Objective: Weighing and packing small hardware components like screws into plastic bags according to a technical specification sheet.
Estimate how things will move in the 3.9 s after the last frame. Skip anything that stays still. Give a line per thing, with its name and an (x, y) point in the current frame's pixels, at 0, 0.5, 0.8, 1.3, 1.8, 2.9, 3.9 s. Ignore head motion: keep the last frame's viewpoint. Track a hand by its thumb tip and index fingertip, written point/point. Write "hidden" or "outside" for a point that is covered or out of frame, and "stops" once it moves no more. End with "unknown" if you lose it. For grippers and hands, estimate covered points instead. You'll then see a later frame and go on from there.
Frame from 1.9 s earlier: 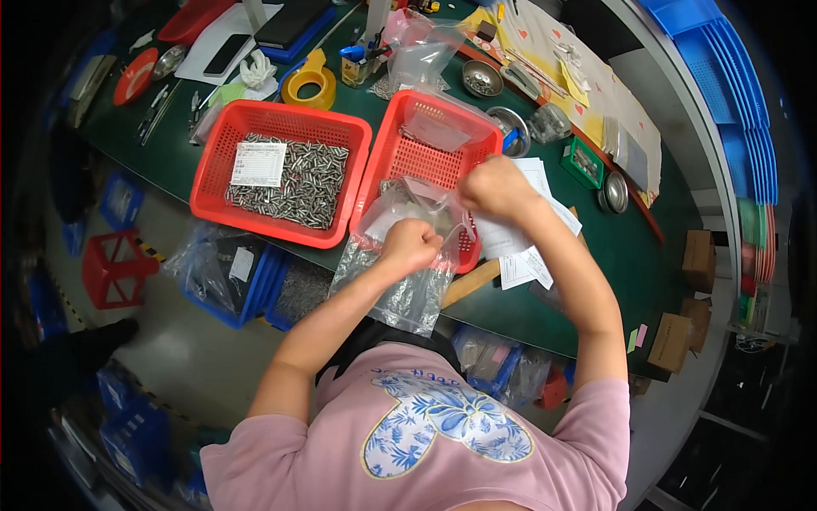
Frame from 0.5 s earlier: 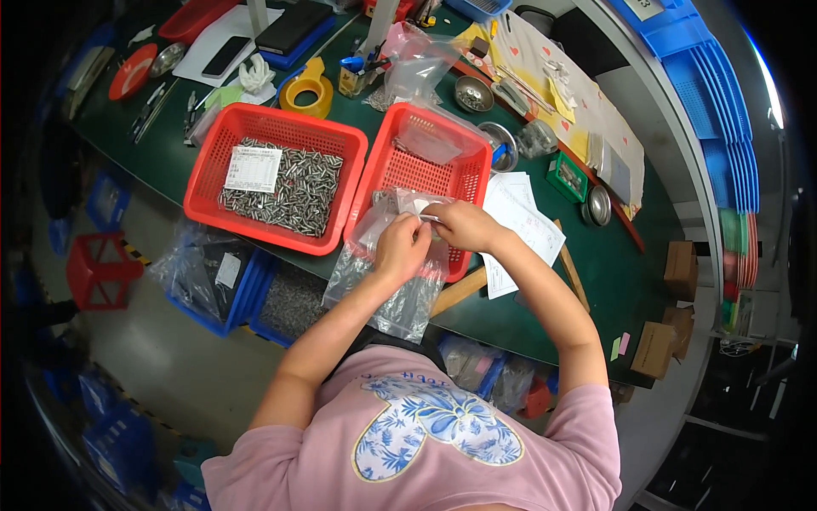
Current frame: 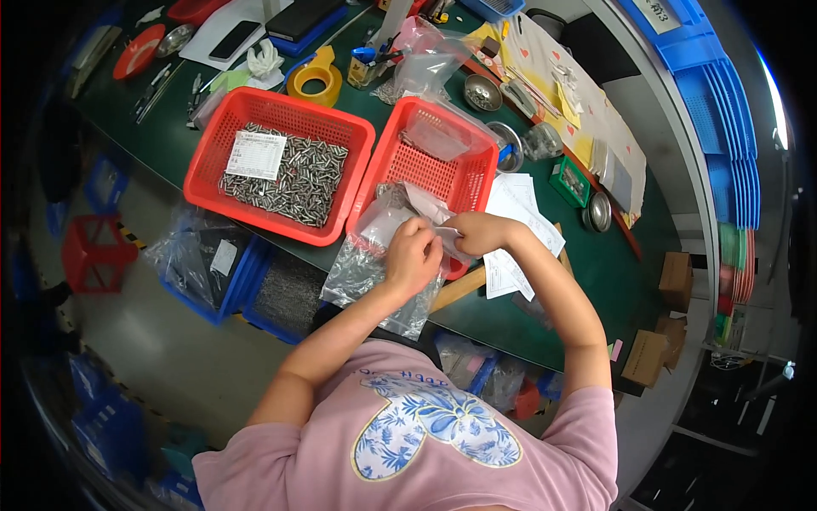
small clear zip bag with folded paper: (428, 215) (422, 205) (432, 210) (431, 203) (443, 189) (415, 200) (423, 196)
left hand: (438, 238)/(429, 243) (435, 234)/(427, 238) (437, 236)/(430, 240) (443, 233)/(435, 234) (424, 187)/(426, 174) (466, 219)/(465, 210) (460, 222)/(459, 213)
right hand: (458, 244)/(448, 241) (449, 226)/(440, 217) (465, 241)/(442, 232) (440, 214)/(440, 199) (469, 220)/(467, 198) (475, 221)/(484, 222) (466, 226)/(478, 230)

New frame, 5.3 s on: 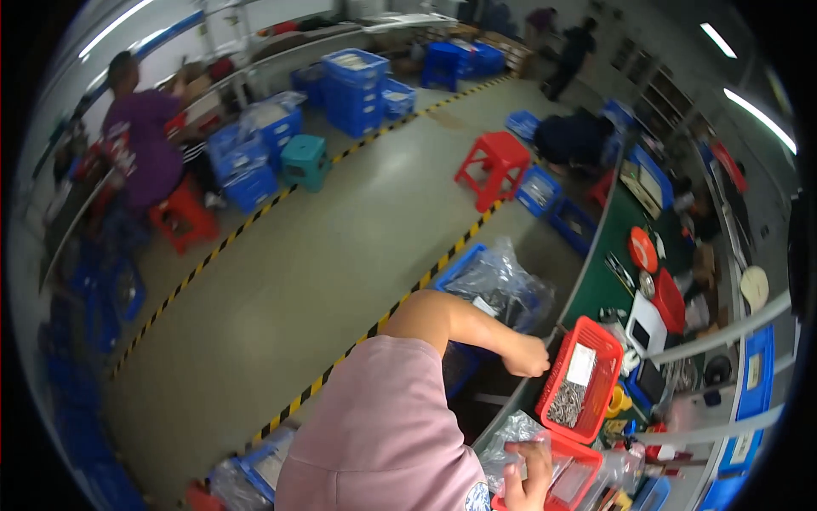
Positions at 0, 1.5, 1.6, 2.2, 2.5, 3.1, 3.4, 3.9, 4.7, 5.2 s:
large clear zip bag with screws: (513, 447) (513, 447) (513, 447) (513, 447) (513, 447) (512, 450) (553, 472) (562, 476) stops
left hand: (526, 376)/(527, 370) (453, 453)/(454, 450) (459, 453)/(459, 449) (605, 473)/(607, 473) (610, 459)/(620, 464) (489, 435)/(488, 432) (585, 456)/(581, 456) (613, 479)/(606, 477) outside/(486, 510) outside
right hand: (505, 469)/(521, 444) outside outside outside outside outside outside outside outside outside

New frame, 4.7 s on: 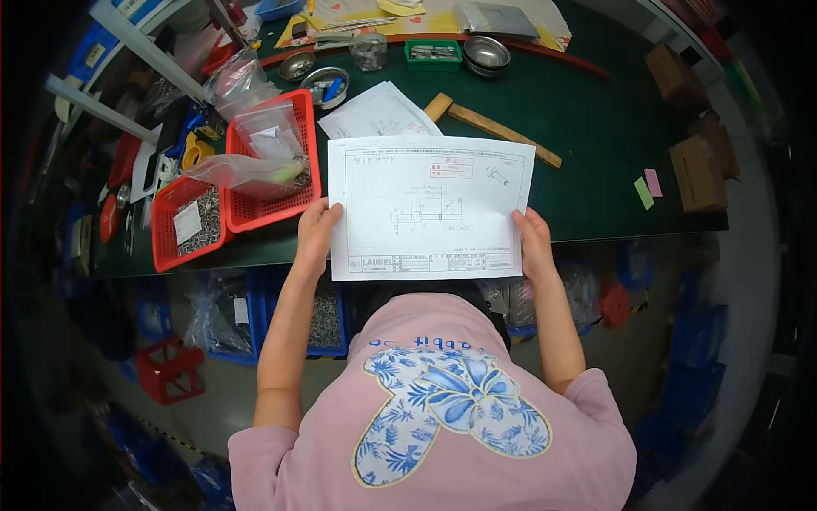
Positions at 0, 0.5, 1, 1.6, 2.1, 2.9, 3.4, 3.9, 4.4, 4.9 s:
technical drawing sheet: (429, 208) (424, 243) (375, 217) (369, 237) (428, 227) (334, 177) (367, 212) (366, 166) (381, 190) (363, 191)
left hand: (341, 208)/(339, 199) (389, 221)/(407, 210) (339, 236)/(323, 227) (320, 257)/(322, 253) (372, 257)/(369, 223) (282, 241)/(297, 234) (303, 272)/(281, 219) (330, 234)/(332, 229) (328, 246)/(320, 240) (315, 251)/(300, 249)
right hand: (515, 214)/(506, 207) (441, 218)/(423, 220) (405, 211)/(398, 187) (399, 206)/(394, 193) (392, 245)/(395, 237) (393, 226)/(376, 209) (410, 209)/(396, 204) (438, 222)/(419, 191) (435, 207)/(437, 203) (423, 208)/(447, 181)

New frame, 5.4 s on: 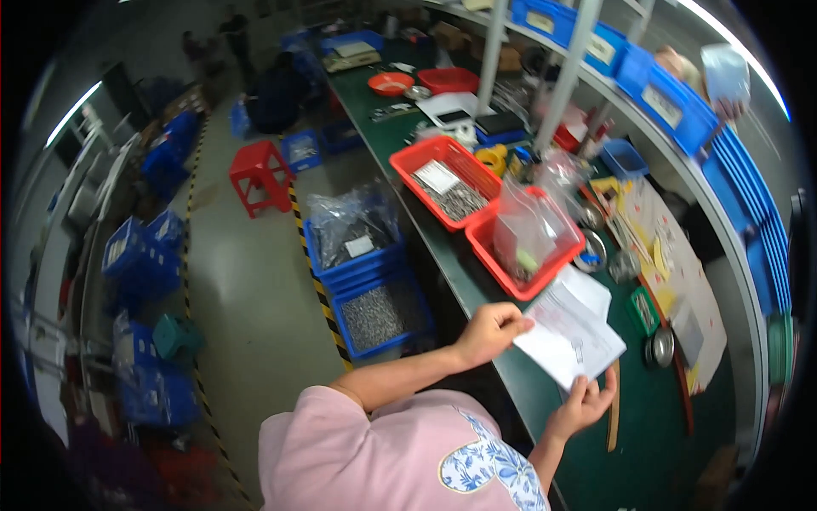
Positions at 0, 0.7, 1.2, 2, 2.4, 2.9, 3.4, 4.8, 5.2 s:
large clear zip bag with screws: (523, 236) (523, 236) (523, 236) (523, 236) (523, 236) (523, 236) (523, 236) (529, 219) (524, 223)
technical drawing sheet: (569, 339) (534, 295) (530, 331) (523, 335) (515, 337) (506, 368) (511, 368) hidden hidden
left hand: (531, 322)/(518, 333) (492, 298)/(483, 312) (509, 335)/(517, 332) (512, 339)/(522, 336) (506, 341)/(515, 341) (496, 371)/(503, 359) (484, 358)/(470, 349) (514, 247)/(511, 245) (528, 259)/(524, 259)
right hand: (584, 376)/(611, 368) (598, 385)/(575, 370) (543, 357)/(557, 334) (533, 370)/(545, 346) (534, 357)/(530, 355) (513, 379)/(521, 380) (528, 376)/(542, 365) (537, 243)/(526, 238) (536, 253)/(523, 242)

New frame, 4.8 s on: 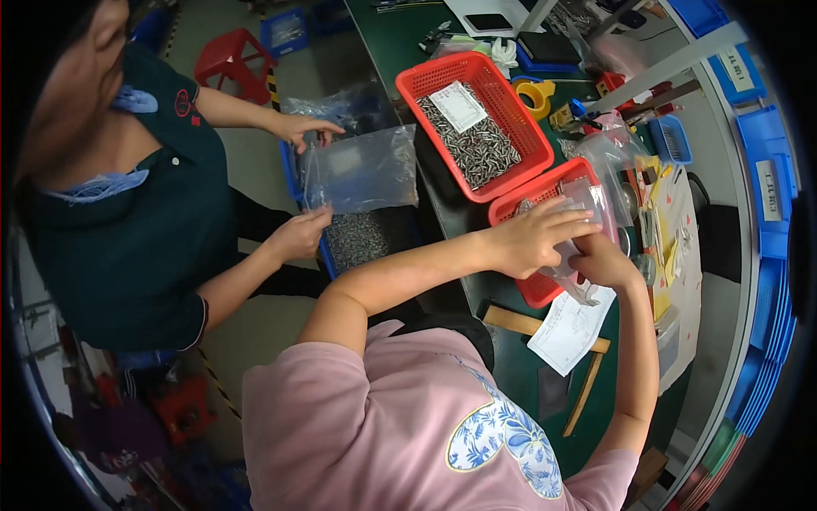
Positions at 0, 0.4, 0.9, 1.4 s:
large clear zip bag with screws: (571, 230) (560, 223) (556, 222) (574, 245)
left hand: (542, 265)/(540, 263) (553, 287)/(549, 285) (554, 290)/(551, 288) (567, 222)/(587, 216)
right hand: (569, 263)/(557, 244) (561, 258)/(549, 234) (549, 275)/(537, 260) (599, 244)/(582, 239)

